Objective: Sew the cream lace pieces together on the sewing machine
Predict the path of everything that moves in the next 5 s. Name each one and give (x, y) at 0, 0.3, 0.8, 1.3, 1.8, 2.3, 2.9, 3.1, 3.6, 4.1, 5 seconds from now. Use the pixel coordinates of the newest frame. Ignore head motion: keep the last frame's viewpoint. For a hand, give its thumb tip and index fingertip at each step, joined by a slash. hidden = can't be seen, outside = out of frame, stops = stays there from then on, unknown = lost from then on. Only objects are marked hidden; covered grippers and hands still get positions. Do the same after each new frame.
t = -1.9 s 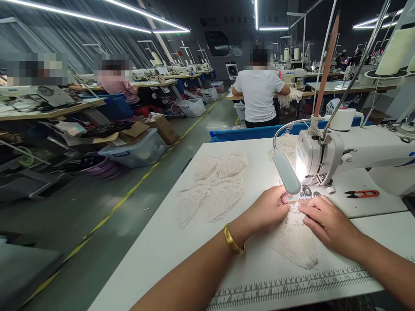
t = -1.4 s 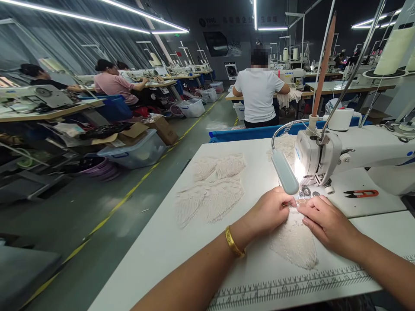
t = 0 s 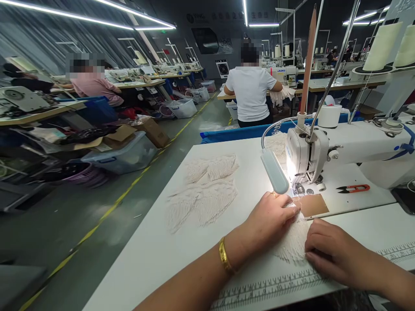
cream lace piece: (293, 238) (294, 239) (292, 234) (292, 234) (297, 221) (295, 220) (295, 221) (294, 220) (298, 213) (294, 214) (292, 215)
left hand: (293, 214)/(293, 218) (296, 218)/(294, 217) (283, 198)/(283, 205) (281, 202)/(283, 207) (298, 210)/(291, 205) (294, 208)/(293, 198) (295, 209)/(293, 202) (294, 207)/(291, 201) (289, 214)/(289, 223) (285, 212)/(287, 220) (291, 211)/(293, 216)
right hand: (309, 254)/(313, 263) (310, 255)/(311, 265) (310, 221)/(299, 223) (311, 221)/(300, 223) (306, 212)/(300, 216) (305, 211)/(297, 210) (306, 212)/(298, 212) (306, 212)/(297, 210) (308, 212)/(298, 212) (308, 220)/(300, 225) (307, 219)/(296, 220)

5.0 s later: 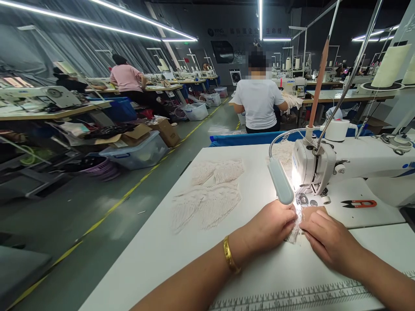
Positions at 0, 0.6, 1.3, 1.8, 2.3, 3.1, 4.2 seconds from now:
cream lace piece: (295, 226) (299, 226) (300, 222) (300, 221) (299, 218) (298, 215) (300, 212)
right hand: (310, 231)/(298, 231) (313, 233)/(311, 242) (316, 226)/(306, 229) (316, 231)/(308, 236) (318, 223)/(308, 226) (317, 228)/(300, 227) (317, 225)/(303, 225)

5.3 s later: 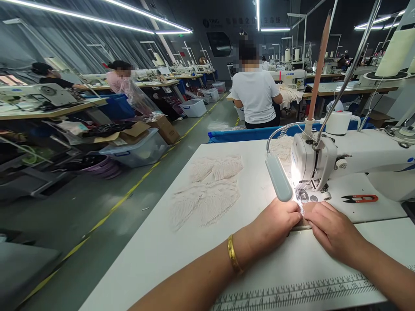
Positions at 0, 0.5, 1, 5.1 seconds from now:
left hand: (297, 218)/(296, 227) (293, 220)/(296, 227) (292, 215)/(294, 224) (283, 232)/(279, 233)
right hand: (315, 220)/(309, 227) (316, 221)/(306, 226) (314, 215)/(301, 213) (311, 211)/(313, 210)

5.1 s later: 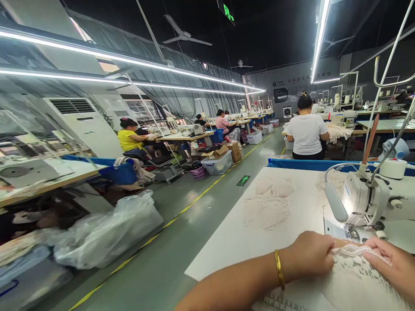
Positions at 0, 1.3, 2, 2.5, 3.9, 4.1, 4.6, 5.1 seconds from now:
cream lace piece: (355, 275) (355, 269) (352, 268) (348, 269) (346, 269) (345, 269) (344, 273) (348, 270)
left hand: (330, 257)/(327, 256) (354, 242)/(341, 256) (342, 239)/(344, 245) (341, 241)/(351, 251) (343, 242)/(347, 233) (339, 238)/(342, 236) (334, 239)/(343, 240) (335, 239)/(334, 249)
right hand: (362, 248)/(365, 250) (365, 255)/(359, 242) (371, 296)/(374, 308) (364, 297)/outside (362, 298)/(369, 310) (360, 266)/(353, 264) (354, 256)/(343, 245) (375, 261)/(354, 254)

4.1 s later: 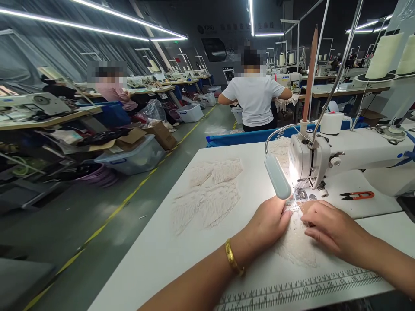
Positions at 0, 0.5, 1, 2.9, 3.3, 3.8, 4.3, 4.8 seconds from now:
cream lace piece: (296, 238) (296, 239) (299, 237) (299, 221) (300, 218) (299, 220) (300, 216) (299, 212)
left hand: (290, 211)/(293, 206) (286, 213)/(293, 210) (287, 212)/(286, 222) (293, 211)/(293, 218) (288, 219)/(288, 226) (296, 218)/(296, 228) (297, 214)/(298, 222) (293, 213)/(298, 221)
right hand: (308, 231)/(303, 230) (304, 220)/(295, 213) (320, 219)/(304, 220) (313, 216)/(310, 226) (314, 221)/(303, 223) (313, 227)/(301, 231) (313, 223)/(301, 226) (315, 222)/(301, 225)

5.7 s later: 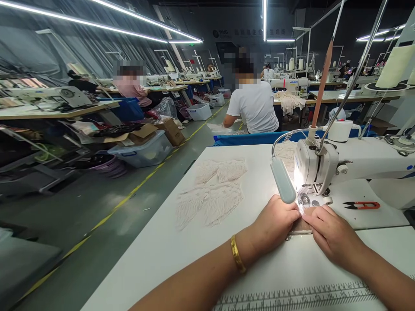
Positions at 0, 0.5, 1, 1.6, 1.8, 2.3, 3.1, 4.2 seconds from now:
cream lace piece: (301, 210) (301, 209) (300, 207) (299, 201) (300, 198) (300, 196) hidden hidden
cream lace piece: hidden hidden hidden hidden hidden hidden (225, 199) (301, 231)
left hand: (295, 215)/(300, 223) (299, 216)/(299, 226) (298, 221)/(298, 228) (298, 211)/(301, 218) (296, 208)/(298, 217) (296, 209)/(299, 212) (219, 208)/(223, 208) (282, 211)/(281, 215)
right hand: (317, 226)/(304, 226) (316, 226)/(306, 231) (315, 223)/(303, 223) (314, 216)/(302, 210) (316, 209)/(308, 201) (315, 214)/(308, 206) (312, 221)/(307, 216) (314, 216)/(306, 206)

